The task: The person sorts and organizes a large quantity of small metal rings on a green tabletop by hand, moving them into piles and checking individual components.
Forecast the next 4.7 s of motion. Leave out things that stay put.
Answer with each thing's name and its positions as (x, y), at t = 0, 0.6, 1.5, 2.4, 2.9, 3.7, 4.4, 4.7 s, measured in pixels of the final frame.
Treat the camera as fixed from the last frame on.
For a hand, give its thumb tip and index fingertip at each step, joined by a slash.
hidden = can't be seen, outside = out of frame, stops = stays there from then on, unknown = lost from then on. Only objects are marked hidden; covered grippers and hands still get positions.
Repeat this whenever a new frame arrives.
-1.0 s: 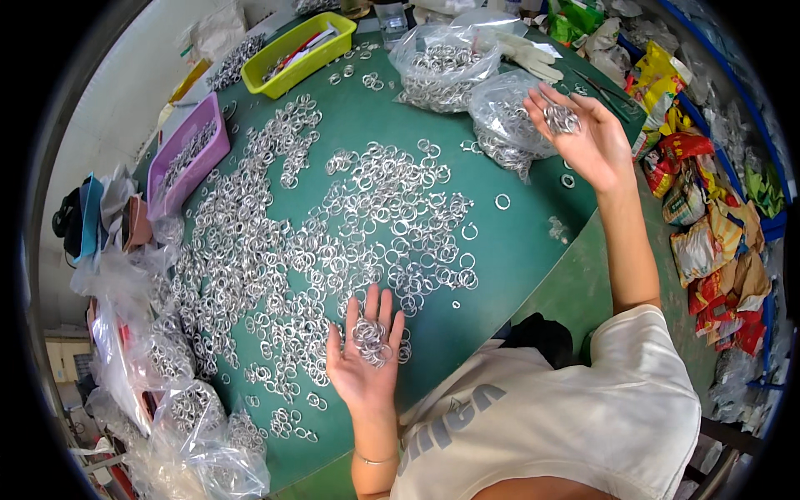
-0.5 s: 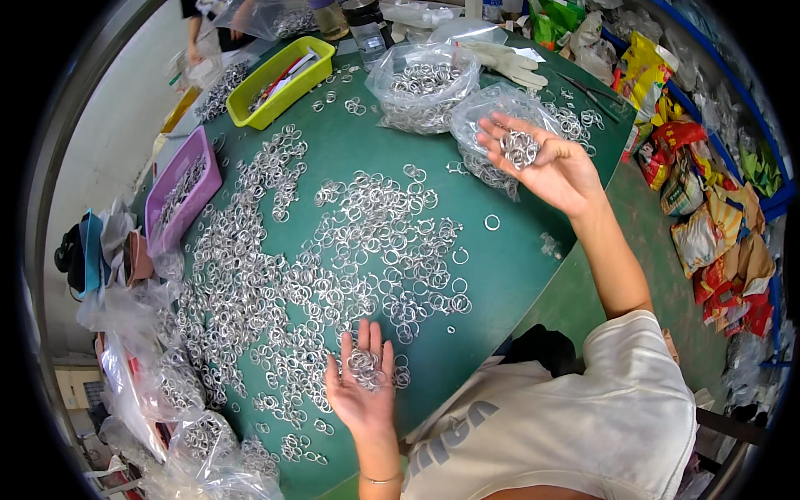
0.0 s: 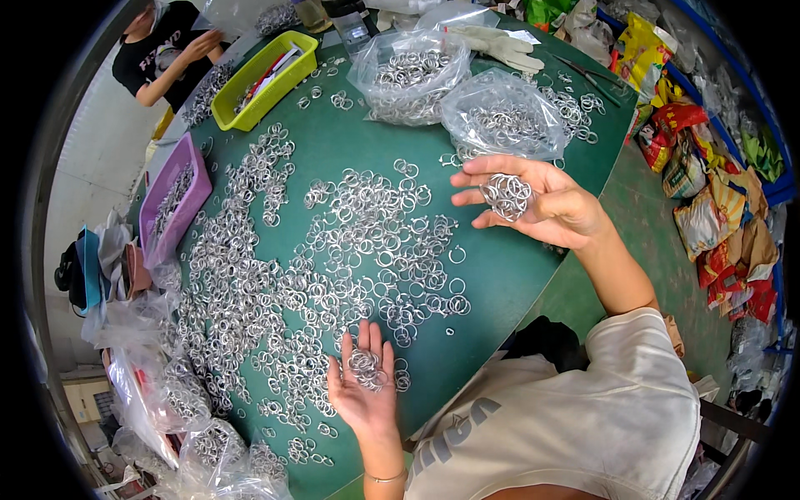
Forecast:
bunch of silver metal rings: (365, 369) (370, 371) (375, 373) (376, 358) (377, 349) (386, 358) (404, 343) hidden
silver metal ring: hidden hidden hidden (479, 258) (469, 293) (452, 260) (464, 289) (472, 274)
left hand: (326, 359)/(342, 331) (335, 354)/(349, 330) (351, 341)/(368, 358) (423, 316)/(418, 308) (394, 329)/(406, 325) (405, 336)/(418, 331) (421, 325)/(417, 311) (415, 316)/(404, 302)
right hand: (533, 215)/(468, 166) (516, 101)/(507, 78) (530, 91)/(530, 82) (482, 263)/(471, 251) (470, 300)/(473, 280) (455, 253)/(461, 271) (463, 286)/(464, 291) (452, 280)/(479, 287)

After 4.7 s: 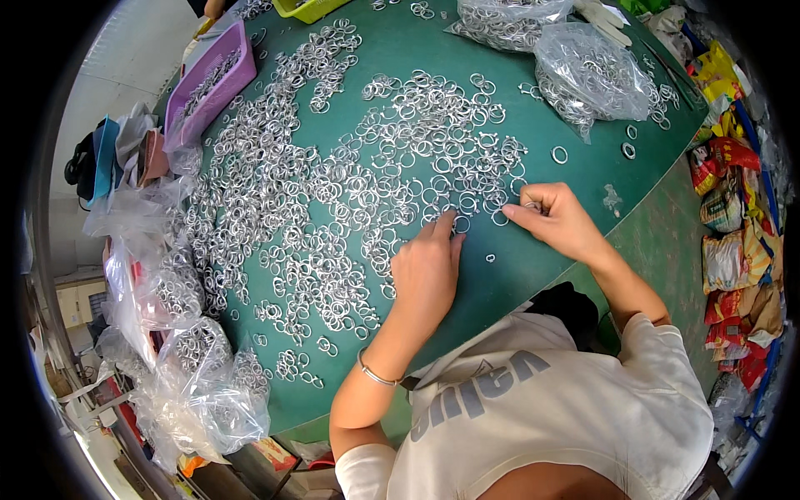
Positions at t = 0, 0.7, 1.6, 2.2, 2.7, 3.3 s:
left hand: (458, 236)/(450, 219) (453, 240)/(443, 222) (492, 196)/(484, 171) (415, 202)/(413, 185) (399, 171)/(393, 162) (433, 174)/(430, 163)
right hand: (510, 206)/(535, 222) (502, 219)/(512, 207) (520, 124)/(512, 127) (520, 155)/(520, 136) (516, 135)/(521, 127) (478, 164)/(473, 149)

